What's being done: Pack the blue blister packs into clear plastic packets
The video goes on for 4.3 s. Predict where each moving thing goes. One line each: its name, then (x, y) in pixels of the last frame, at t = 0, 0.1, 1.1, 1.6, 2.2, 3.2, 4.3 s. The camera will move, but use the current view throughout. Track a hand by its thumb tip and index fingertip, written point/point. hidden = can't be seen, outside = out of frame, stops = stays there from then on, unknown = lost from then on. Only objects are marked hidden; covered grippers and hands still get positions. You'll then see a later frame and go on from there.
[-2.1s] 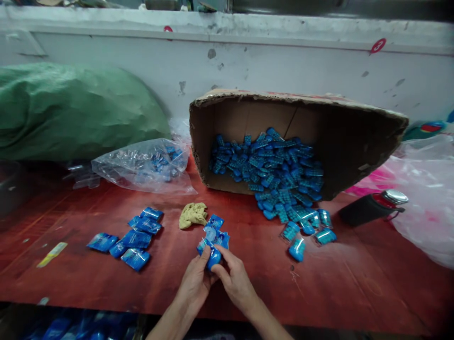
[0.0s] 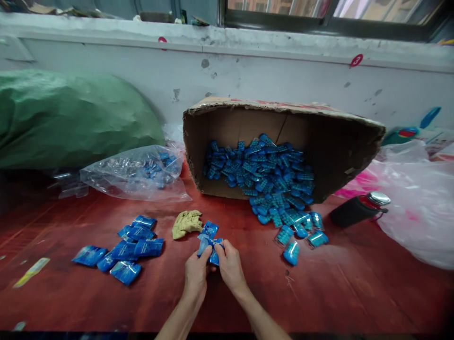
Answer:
blue printed plastic packet: (210, 248) (211, 248) (213, 253) (215, 250) (211, 250) (211, 253) (215, 261)
blue blister pack: (292, 252) (292, 252) (292, 252) (292, 252) (252, 262) (230, 273) (222, 266)
left hand: (213, 246)/(212, 250) (215, 246)/(213, 251) (223, 258)/(215, 255) (218, 258)/(215, 262) (208, 258)/(211, 264) (211, 257)/(212, 262) (221, 265)/(224, 264)
right hand: (217, 244)/(217, 255) (219, 242)/(219, 253) (307, 219)/(309, 213) (280, 236)/(285, 229) (251, 261)/(248, 248) (224, 273)/(224, 263) (219, 279)/(216, 256)

